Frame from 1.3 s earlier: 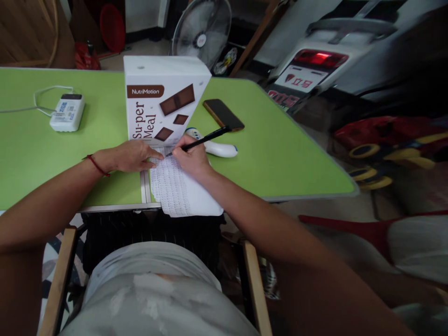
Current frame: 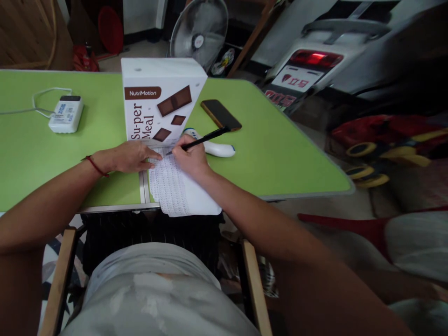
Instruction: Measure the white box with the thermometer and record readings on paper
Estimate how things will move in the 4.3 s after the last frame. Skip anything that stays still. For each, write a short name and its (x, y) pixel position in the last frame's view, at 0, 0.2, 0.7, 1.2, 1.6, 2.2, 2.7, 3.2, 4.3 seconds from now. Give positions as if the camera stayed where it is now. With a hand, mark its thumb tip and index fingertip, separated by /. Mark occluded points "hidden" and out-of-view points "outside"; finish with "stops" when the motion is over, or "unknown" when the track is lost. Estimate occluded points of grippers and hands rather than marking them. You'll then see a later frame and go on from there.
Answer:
black pen: (197, 141) (198, 141) (196, 141) (199, 142) (200, 156) (186, 167) stops
right hand: (172, 147)/(178, 151) (171, 148)/(177, 151) (171, 149)/(177, 151) (172, 148)/(179, 151) (186, 155)/(185, 155) (199, 165)/(191, 162) (191, 170)/(184, 168) stops

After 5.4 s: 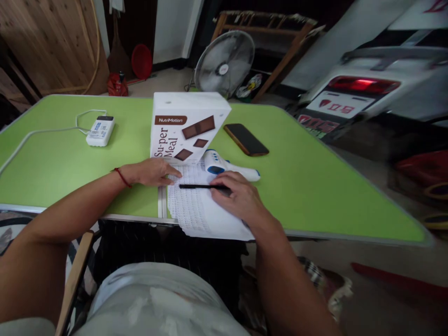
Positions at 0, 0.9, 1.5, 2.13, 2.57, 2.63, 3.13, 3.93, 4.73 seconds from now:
white and blue infrared thermometer: (227, 167) (227, 167) (227, 167) (227, 167) (227, 167) (227, 167) (227, 167) (240, 148) (210, 156)
left hand: (171, 184)/(179, 181) (171, 182)/(179, 181) (171, 183)/(179, 182) (171, 183)/(179, 181) (173, 184)/(180, 181) (172, 183)/(180, 181) (171, 183)/(179, 181) (172, 154)/(164, 126) (179, 159)/(175, 139)
right hand: (212, 188)/(208, 187) (214, 188)/(209, 187) (214, 189)/(207, 187) (214, 189)/(208, 187) (214, 188)/(208, 187) (214, 189)/(208, 187) (213, 189)/(207, 187) (233, 164)/(238, 148) (195, 159)/(197, 159)

